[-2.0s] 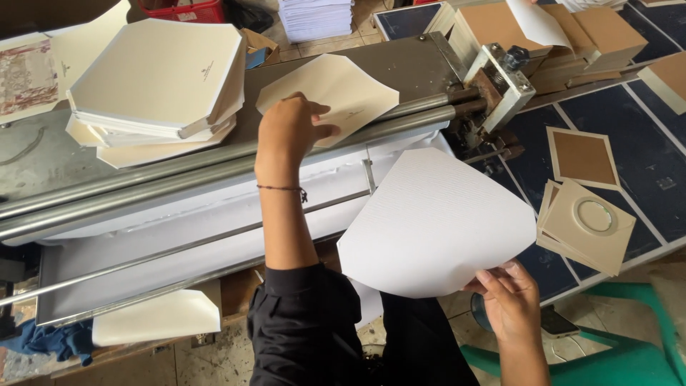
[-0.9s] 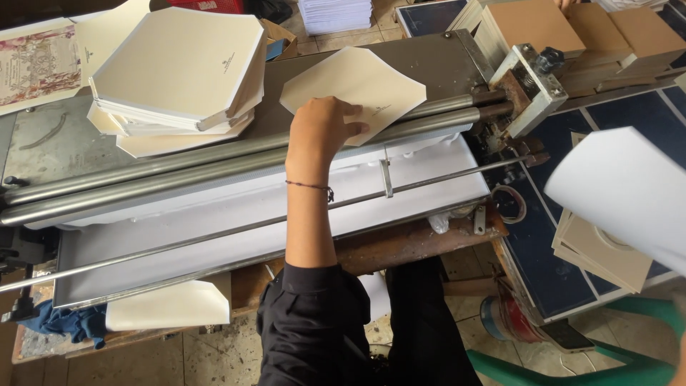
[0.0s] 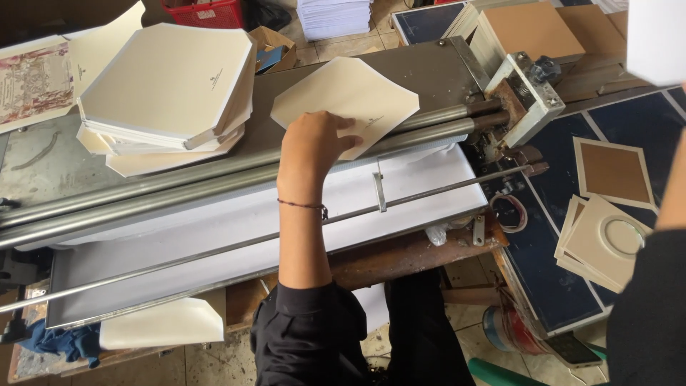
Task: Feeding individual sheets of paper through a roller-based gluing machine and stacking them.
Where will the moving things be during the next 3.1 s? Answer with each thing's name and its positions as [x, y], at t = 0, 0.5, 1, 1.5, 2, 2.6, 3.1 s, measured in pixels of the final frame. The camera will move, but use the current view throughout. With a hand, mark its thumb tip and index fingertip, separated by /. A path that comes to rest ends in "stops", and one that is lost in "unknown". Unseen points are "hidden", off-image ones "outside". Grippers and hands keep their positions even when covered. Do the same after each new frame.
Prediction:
cream and white octagonal paper sheet: [345, 104] [351, 101] [362, 109] [366, 119] [363, 126] [329, 101] [320, 99]
left hand: [355, 142]/[351, 123] [364, 141]/[355, 123] [379, 146]/[364, 127] [379, 154]/[370, 124] [373, 160]/[368, 124] [360, 123]/[336, 125] [357, 105]/[330, 129]

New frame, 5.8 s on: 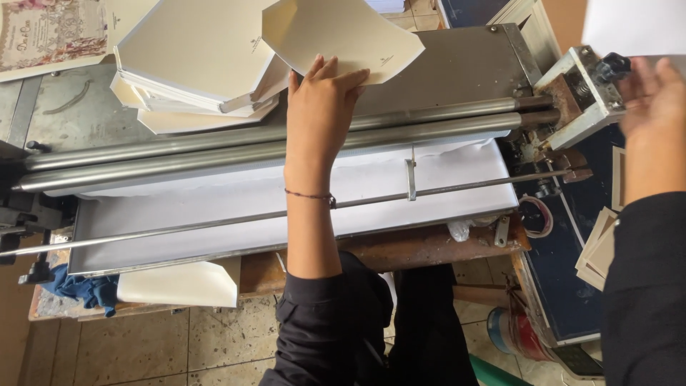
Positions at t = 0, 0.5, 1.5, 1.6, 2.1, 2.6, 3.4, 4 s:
cream and white octagonal paper sheet: [637, 28] [601, 36] stops
cream and white octagonal paper sheet: [341, 39] [367, 56] [378, 68] [388, 74] [406, 142] [421, 206] [535, 225] [591, 221]
cream and white octagonal paper sheet: [197, 45] [197, 45] [197, 45] [197, 45] [197, 45] [197, 45] [228, 33] [234, 42]
left hand: [359, 84]/[368, 75] [378, 94]/[374, 108] [407, 101]/[371, 126] [412, 101]/[371, 131] [288, 55]/[284, 34] [260, 94]/[264, 72] [224, 68]/[236, 53] [291, 85]/[266, 60]
right hand: [661, 60]/[657, 61] [608, 195]/[627, 183] [526, 273]/[534, 255] [521, 272]/[527, 255] [441, 211]/[448, 190] [484, 244]/[472, 240] [577, 295]/[579, 293] [597, 299]/[605, 302]

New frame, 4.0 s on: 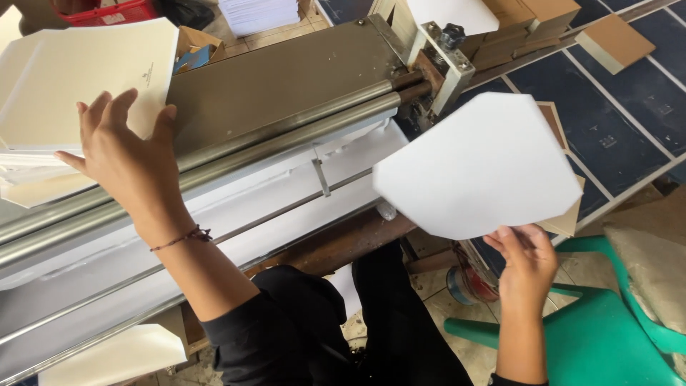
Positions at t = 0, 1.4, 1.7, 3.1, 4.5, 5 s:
cream and white octagonal paper sheet: [477, 166] [566, 203] [594, 228] hidden hidden hidden
cream and white octagonal paper sheet: [94, 86] [117, 63] [125, 61] [108, 74] hidden hidden
left hand: [172, 115]/[135, 96] [142, 102]/[141, 88] [141, 101]/[140, 88] [155, 108]/[148, 96] [157, 113]/[156, 124] unknown
right hand: [503, 230]/[510, 230] [600, 214]/[627, 195] [636, 236]/[647, 227] [576, 11]/[557, 5] [449, 227]/[461, 210] [531, 278]/[542, 265]

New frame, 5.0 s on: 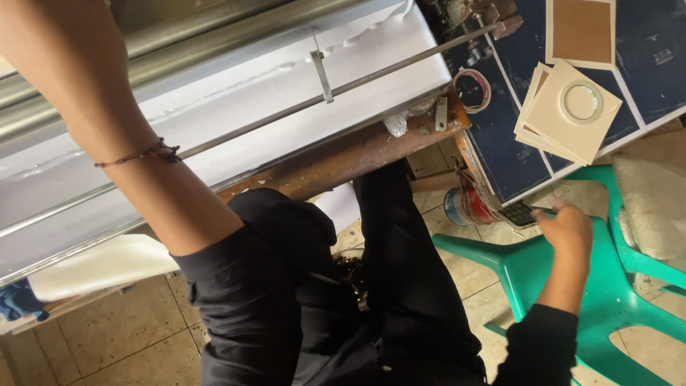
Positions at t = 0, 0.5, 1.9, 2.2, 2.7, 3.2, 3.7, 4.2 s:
black smartphone: [521, 213] [529, 212] [532, 222] [517, 218] [518, 217] [522, 225] stops
right hand: [541, 209]/[555, 196] [514, 230]/[535, 224] [521, 242]/[535, 238] [497, 229]/[510, 230] [499, 215]/[521, 211] [547, 203]/[567, 193] [492, 136]/[489, 151] [500, 139]/[482, 159]

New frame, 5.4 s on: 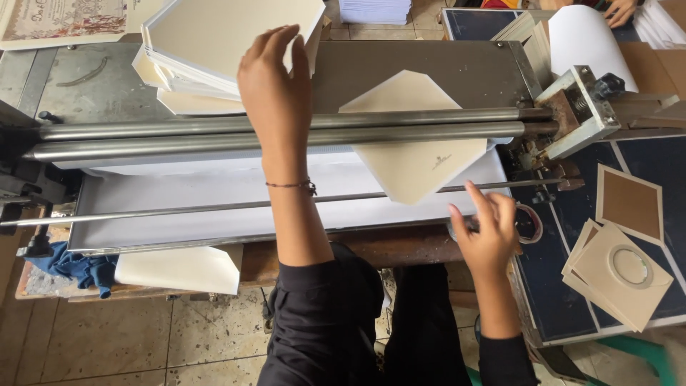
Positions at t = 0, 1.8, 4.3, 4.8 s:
left hand: [294, 42]/[297, 28] [352, 94]/[349, 75] [372, 217]/[367, 196] [376, 226]/[365, 197]
right hand: [454, 204]/[468, 187] [463, 313]/[461, 296] unknown

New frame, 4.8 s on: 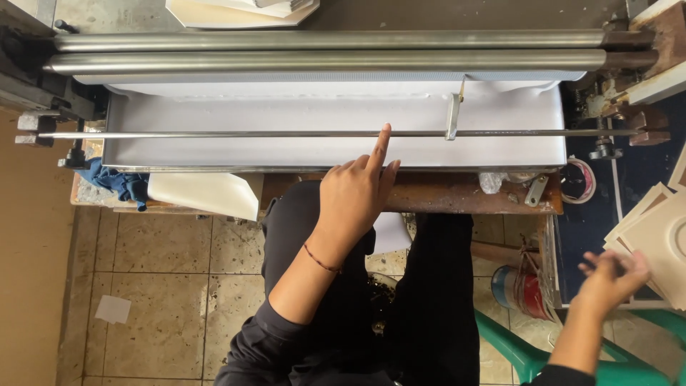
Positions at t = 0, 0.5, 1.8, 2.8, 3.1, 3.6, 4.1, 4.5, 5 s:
left hand: [395, 163]/[386, 129] [390, 164]/[379, 138] [395, 230]/[394, 170] [392, 161]/[417, 189] [415, 201]/[408, 162] [391, 208]/[403, 173] [429, 207]/[430, 167] [414, 207]/[422, 168] [417, 206]/[419, 168]
right hand: [607, 258]/[636, 249] [546, 272]/[573, 262] [510, 264]/[536, 247] [489, 239]/[488, 227] [489, 248]/[484, 237] [500, 258]/[497, 243] [501, 265]/[500, 252] stops

